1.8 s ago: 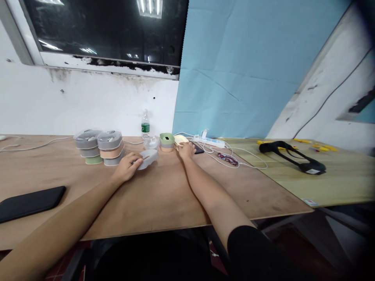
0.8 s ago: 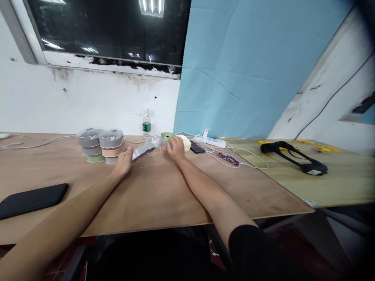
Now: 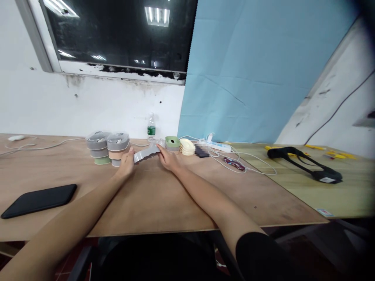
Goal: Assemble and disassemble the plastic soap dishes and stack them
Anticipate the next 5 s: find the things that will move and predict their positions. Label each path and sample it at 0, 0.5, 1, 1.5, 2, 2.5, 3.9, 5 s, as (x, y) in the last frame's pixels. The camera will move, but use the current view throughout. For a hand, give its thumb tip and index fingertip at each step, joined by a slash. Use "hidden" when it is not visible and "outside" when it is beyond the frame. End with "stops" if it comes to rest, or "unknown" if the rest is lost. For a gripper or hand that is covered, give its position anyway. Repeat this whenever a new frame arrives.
gray soap dish base: (146, 153) (141, 154) (169, 133) (177, 134) (172, 140) stops
gray soap dish base: (118, 144) (118, 144) (118, 144) (118, 144) (118, 144) (118, 144) (150, 168) (146, 169)
clear soap dish lid: (118, 138) (118, 138) (118, 138) (118, 138) (118, 138) (118, 138) (151, 162) (153, 151)
left hand: (132, 148)/(140, 159) (120, 144)/(136, 152) (141, 154)/(146, 158) (152, 168)/(152, 170) (153, 168)/(153, 170) (145, 158)/(146, 154) (154, 170)/(151, 165) (148, 162)/(147, 146)
right hand: (160, 154)/(156, 145) (158, 159)/(153, 149) (174, 141)/(174, 140) (181, 138)/(179, 141) (179, 140)/(179, 140) (175, 144)/(177, 141) (161, 154)/(158, 150) (142, 169)/(141, 164)

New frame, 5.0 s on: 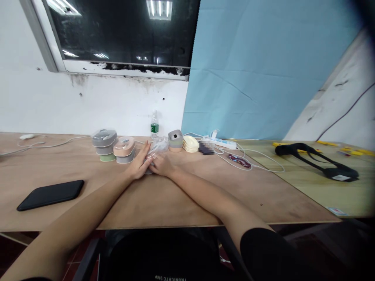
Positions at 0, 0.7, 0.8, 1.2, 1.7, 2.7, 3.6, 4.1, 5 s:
gray soap dish base: (150, 165) (154, 163) (154, 162) (152, 163) (151, 160) (174, 124) (175, 133) stops
clear soap dish lid: (156, 148) (157, 142) (157, 142) (159, 142) stops
cream soap dish drain tray: hidden hidden hidden hidden (151, 170) (152, 162) (153, 162) (151, 161) (199, 117)
left hand: (152, 159)/(151, 143) (155, 165)/(154, 152) (155, 165)/(154, 153) (155, 167)/(154, 155) (155, 168)/(152, 154) (156, 170)/(155, 153) (155, 170)/(155, 159) (154, 168)/(153, 158) (150, 157)/(147, 144)
right hand: (146, 166)/(145, 161) (164, 147)/(161, 145) (164, 147)/(161, 146) (164, 144)/(163, 144) (160, 151)/(158, 146) (177, 133)/(175, 135) (177, 137)/(182, 131) (177, 137)/(179, 132) (197, 129)/(196, 131)

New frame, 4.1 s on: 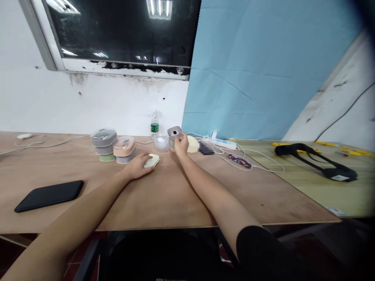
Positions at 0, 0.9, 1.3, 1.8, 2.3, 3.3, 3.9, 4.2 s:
cream soap dish drain tray: (151, 161) (200, 117) (202, 130) (197, 135) (195, 136) (191, 139) stops
peach soap dish base: (124, 148) (124, 148) (124, 148) (124, 148) (124, 148) (124, 147) (143, 153) (157, 162)
clear soap dish lid: (124, 142) (124, 142) (124, 142) (124, 142) (124, 142) (124, 142) (144, 149) (156, 157)
left hand: (154, 168)/(153, 158) (150, 157)/(147, 144) (150, 158)/(150, 152) (150, 159)/(150, 153) (150, 159)/(151, 153) (138, 151)/(134, 144) (145, 159)/(143, 149) (153, 168)/(153, 155)
right hand: (177, 137)/(179, 132) (198, 129)/(196, 131) (198, 139)/(200, 141) (199, 139)/(200, 140) (193, 142)/(194, 142) (198, 141)/(197, 139) (197, 139)/(197, 138) (189, 139)/(188, 136)

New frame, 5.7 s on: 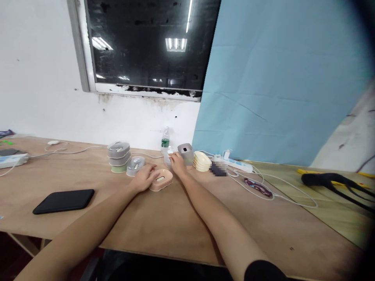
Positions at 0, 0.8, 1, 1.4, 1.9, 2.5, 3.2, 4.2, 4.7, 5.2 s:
peach soap dish base: (161, 180) (159, 170) (160, 165) (159, 166) (154, 159) (161, 167) (163, 171) (161, 168) (157, 173) (158, 175)
cream soap dish drain tray: hidden hidden hidden (162, 170) (166, 164) (233, 154) (203, 157) stops
left hand: (159, 173)/(158, 166) (160, 174)/(155, 160) (155, 167)/(153, 160) (153, 164)/(151, 174) (148, 160)/(145, 170) (155, 166)/(153, 173) (157, 170)/(154, 176) (154, 164)/(153, 169) unknown
right hand: (171, 157)/(167, 155) (171, 167)/(169, 161) (169, 168)/(168, 161) (169, 168)/(169, 168) (180, 161)/(178, 157) (223, 158)/(224, 159) (203, 161)/(202, 158) (172, 171)/(168, 162) (173, 172)/(164, 166) (168, 179)/(164, 176)

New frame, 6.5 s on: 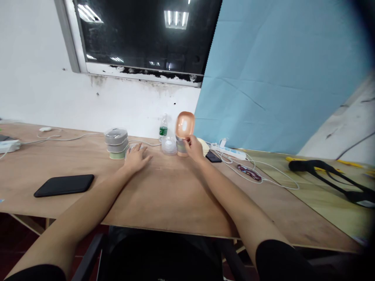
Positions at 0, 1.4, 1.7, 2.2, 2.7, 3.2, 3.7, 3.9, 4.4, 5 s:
peach soap dish base: (185, 126) (182, 133) stops
gray soap dish base: (132, 151) (150, 157) (151, 160) (151, 158) (152, 159) (150, 158) (155, 150) (156, 148) (152, 142) (152, 144)
clear soap dish lid: (134, 146) (151, 151) (154, 148) (152, 137) (165, 144) (167, 144) stops
cream soap dish drain tray: hidden hidden hidden hidden hidden hidden hidden hidden (158, 146) (186, 124)
left hand: (151, 156)/(147, 147) (153, 158)/(149, 148) (155, 156)/(153, 145) (149, 155)/(153, 143) (159, 163)/(159, 156) (155, 165)/(150, 155) (153, 155)/(154, 146) (155, 156)/(157, 147) (151, 151)/(152, 143) (153, 155)/(148, 139)
right hand: (184, 140)/(184, 139) (170, 166)/(167, 162) (170, 164)/(167, 158) (149, 162)/(147, 148) (170, 145)/(167, 139) (170, 150)/(168, 143) (152, 163)/(154, 158) (156, 159)/(157, 161) (153, 159)/(154, 161) (186, 136)/(184, 136)

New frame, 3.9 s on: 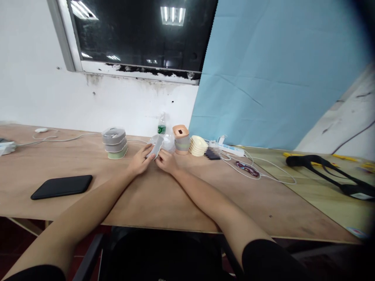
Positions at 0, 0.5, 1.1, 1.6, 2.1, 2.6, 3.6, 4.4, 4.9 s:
gray soap dish base: (156, 147) (151, 141) (151, 143) (156, 148) (157, 148) (157, 148) (151, 141) (180, 128) (181, 129)
cream soap dish drain tray: hidden (158, 145) (185, 122) (204, 136) (201, 140) stops
left hand: (154, 155)/(156, 146) (150, 151)/(152, 142) (153, 154)/(147, 138) (157, 159)/(151, 142) (157, 159)/(151, 142) (156, 159)/(152, 142) (154, 156)/(154, 146) (144, 147)/(140, 136) unknown
right hand: (155, 158)/(156, 160) (153, 158)/(153, 160) (186, 134)/(184, 135) (206, 139)/(207, 141) (207, 144)/(206, 146) (214, 145)/(211, 148) (157, 158)/(154, 159) (184, 132)/(182, 134) (174, 156)/(170, 155)

